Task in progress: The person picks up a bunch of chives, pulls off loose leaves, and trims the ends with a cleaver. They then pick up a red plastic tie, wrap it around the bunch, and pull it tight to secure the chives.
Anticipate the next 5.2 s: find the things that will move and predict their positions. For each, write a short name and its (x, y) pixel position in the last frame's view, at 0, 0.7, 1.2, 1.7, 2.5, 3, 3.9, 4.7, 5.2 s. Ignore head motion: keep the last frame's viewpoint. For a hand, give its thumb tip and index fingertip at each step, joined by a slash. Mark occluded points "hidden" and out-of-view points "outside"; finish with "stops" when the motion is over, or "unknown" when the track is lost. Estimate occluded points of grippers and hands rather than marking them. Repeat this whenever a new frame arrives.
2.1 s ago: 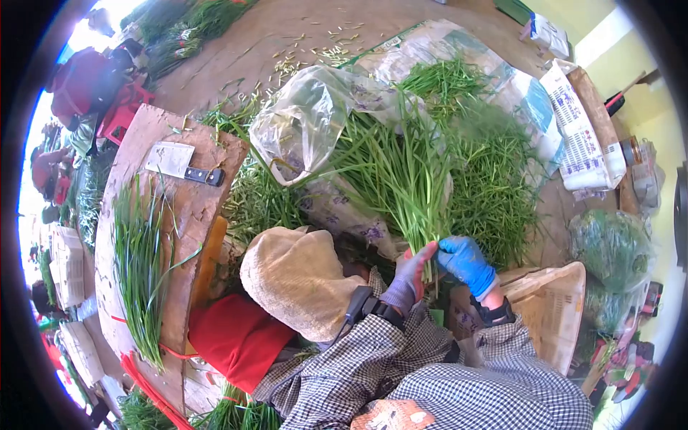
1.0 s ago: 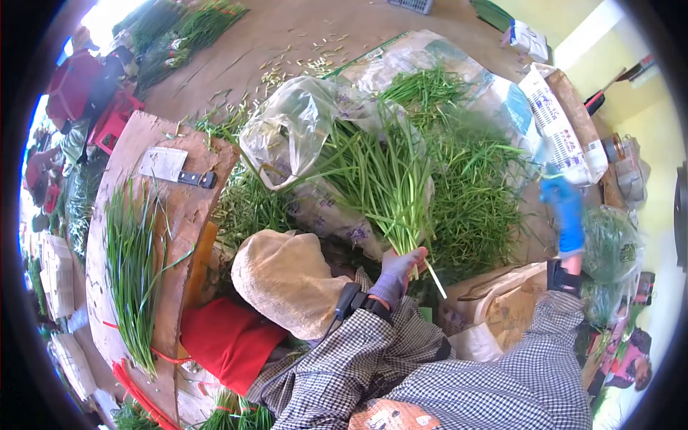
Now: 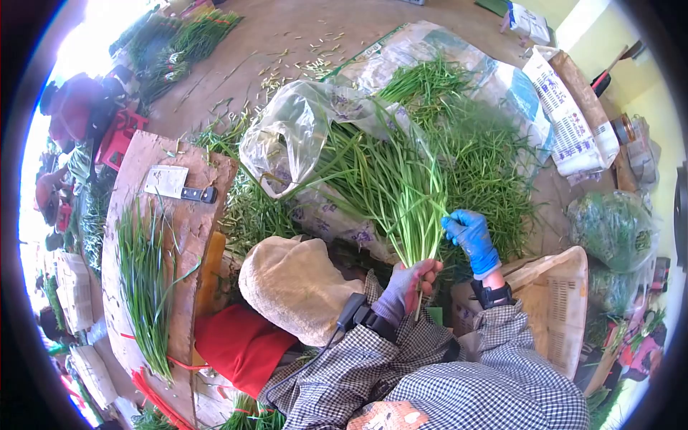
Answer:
left hand: (432, 260)/(436, 262) (423, 260)/(437, 259) (422, 261)/(435, 259) (434, 264)/(436, 259) (432, 265)/(433, 262) (430, 266)/(430, 259) (429, 264)/(427, 258) (431, 276)/(429, 269) (402, 242)/(426, 249)
right hand: (444, 219)/(447, 227) (435, 248)/(438, 247) (520, 215)/(520, 216) (433, 243)/(443, 250) (439, 251)/(447, 252) (436, 256)/(439, 258) (510, 243)/(515, 241) (428, 247)/(437, 255) (430, 241)/(432, 251)

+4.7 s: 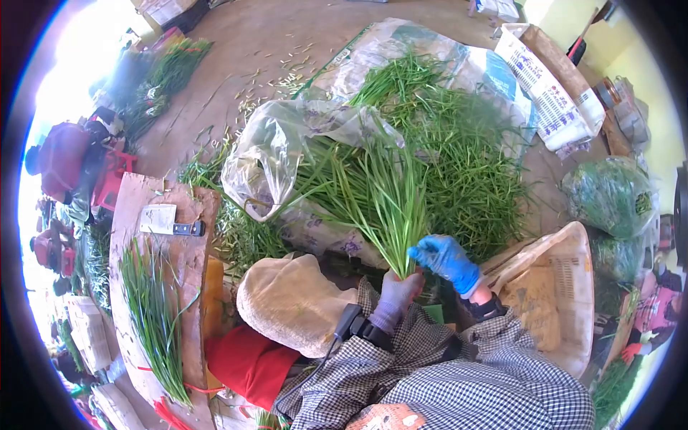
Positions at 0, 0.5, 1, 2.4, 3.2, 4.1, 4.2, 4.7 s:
bunch of green chives: (396, 213) (398, 218) (393, 217) (402, 218) (399, 223) (396, 225) (398, 225) (391, 226)
left hand: (421, 277)/(419, 270) (385, 248)/(412, 251) (406, 258)/(411, 260) (395, 256)/(411, 266) (412, 271)/(416, 267) (418, 275)/(416, 270) (420, 276)/(415, 271) (410, 273)/(408, 271)
right hand: (412, 249)/(424, 255) (414, 243)/(418, 252) (484, 206)/(477, 213) (407, 273)/(413, 271) (442, 238)/(443, 241) (459, 225)/(458, 226) (433, 242)/(440, 242) (458, 227)/(459, 232)

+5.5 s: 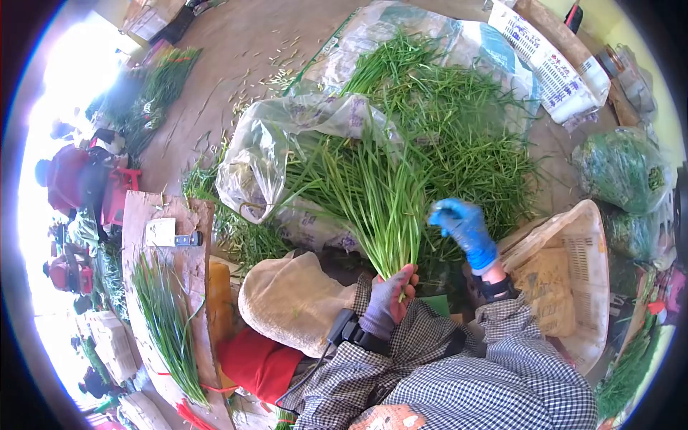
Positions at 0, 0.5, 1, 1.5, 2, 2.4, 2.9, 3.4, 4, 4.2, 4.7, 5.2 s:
bunch of green chives: (389, 217) (387, 226) (353, 181) (365, 198) (401, 209) (398, 206) (389, 219) (388, 216) (373, 214) (379, 219) (375, 214) (377, 213)
left hand: (408, 269)/(406, 262) (399, 284)/(400, 277) (354, 240)/(356, 235) (372, 256)/(370, 249) (396, 293)/(373, 254) (407, 279)/(383, 252) (406, 283)/(410, 272) (405, 279)/(407, 266) (392, 269)/(396, 270) (397, 276)/(403, 274) (392, 271)/(401, 275) (394, 273)/(405, 281)
right hand: (432, 215)/(434, 213) (496, 168)/(495, 168) (471, 211)/(473, 210) (397, 265)/(390, 247) (385, 262)/(386, 247) (394, 249)/(392, 235) (441, 204)/(436, 201) (471, 208)/(466, 205) (466, 192)/(461, 194) (428, 219)/(428, 210) (454, 196)/(446, 191) (479, 177)/(479, 162)

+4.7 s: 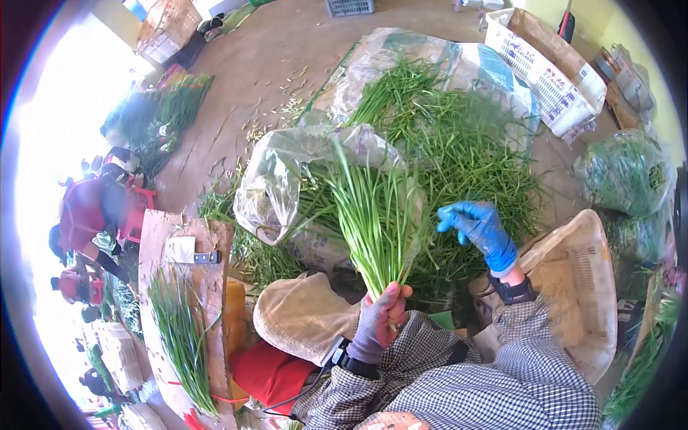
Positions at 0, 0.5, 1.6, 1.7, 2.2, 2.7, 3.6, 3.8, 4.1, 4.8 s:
bunch of green chives: (377, 234) (379, 234) (385, 234) (387, 235) (385, 239) (390, 240) (394, 238) (394, 239) (393, 239) (392, 233)
left hand: (393, 285)/(402, 289) (395, 287)/(406, 294) (413, 283)/(412, 278) (412, 283)/(410, 278) (411, 286)/(408, 282) (411, 285)/(410, 279) (414, 293)/(414, 283) (413, 290)/(416, 279) (410, 290)/(411, 279) (406, 294)/(402, 281)
right hand: (447, 215)/(441, 212) (472, 197)/(472, 183) (411, 258)/(416, 257) (418, 251)/(422, 252) (416, 246)/(418, 244) (452, 260)/(463, 261) (409, 270)/(428, 273) (415, 271)/(426, 274) (419, 270)/(426, 277) (414, 284)/(408, 269)

